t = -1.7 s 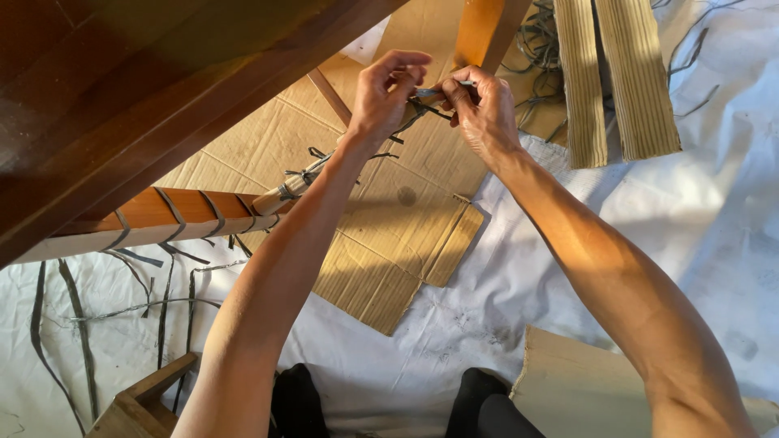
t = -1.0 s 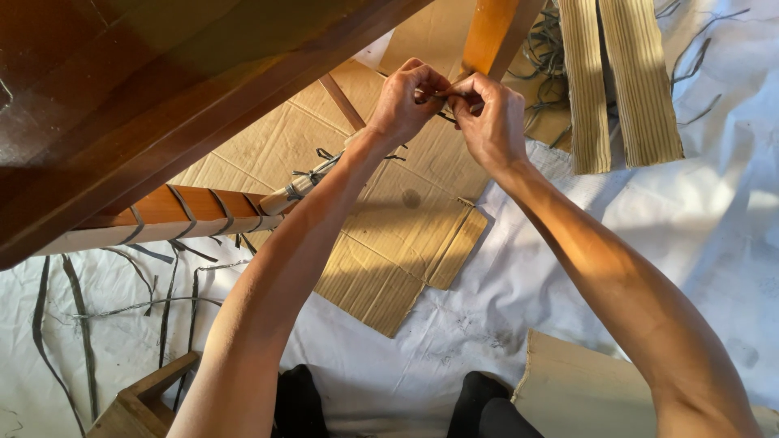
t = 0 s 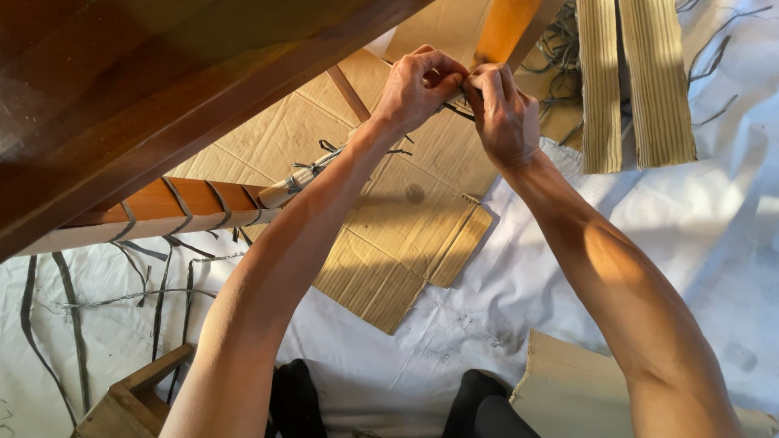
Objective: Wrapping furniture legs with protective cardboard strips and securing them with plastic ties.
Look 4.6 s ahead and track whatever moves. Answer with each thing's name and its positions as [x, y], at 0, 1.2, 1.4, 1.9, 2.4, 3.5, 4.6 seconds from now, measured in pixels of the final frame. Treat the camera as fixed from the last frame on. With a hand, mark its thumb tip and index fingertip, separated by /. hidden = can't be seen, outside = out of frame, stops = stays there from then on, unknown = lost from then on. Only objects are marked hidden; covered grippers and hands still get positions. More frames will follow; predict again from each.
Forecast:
grey plastic tie: [465, 80] [481, 87] [478, 86] [460, 104] stops
left hand: [459, 77]/[463, 73] [465, 85]/[476, 74] [466, 90]/[473, 80] [443, 158]/[450, 124] [250, 373]/[256, 358] [236, 354]/[241, 344] [237, 355]/[241, 346]
right hand: [464, 83]/[475, 83] [487, 89]/[493, 91] [484, 83]/[492, 87] [553, 141]/[559, 146] [575, 199]/[580, 198] [507, 231]/[513, 225] [509, 233]/[513, 228]

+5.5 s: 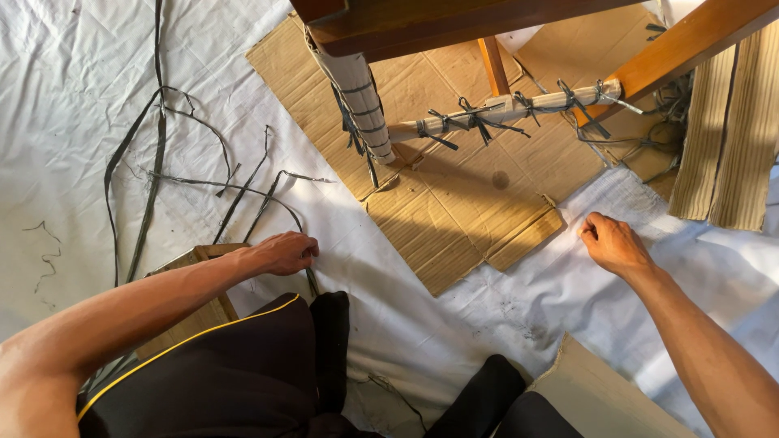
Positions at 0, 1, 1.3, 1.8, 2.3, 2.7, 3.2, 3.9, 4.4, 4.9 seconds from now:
corrugated cardboard strip: [750, 129] [750, 129] [750, 129] [750, 129] [759, 133] outside outside outside [750, 84] [624, 129]
left hand: [310, 261]/[312, 256] [311, 261]/[314, 255] [375, 236]/[380, 230] [634, 210]/[682, 201] outside outside outside outside outside [728, 66]/outside
right hand: [584, 232]/[588, 232] [588, 226]/[590, 227] [662, 207]/[697, 188] [712, 202]/[746, 187] [711, 221]/[740, 199] outside outside outside outside [656, 98]/[649, 84]

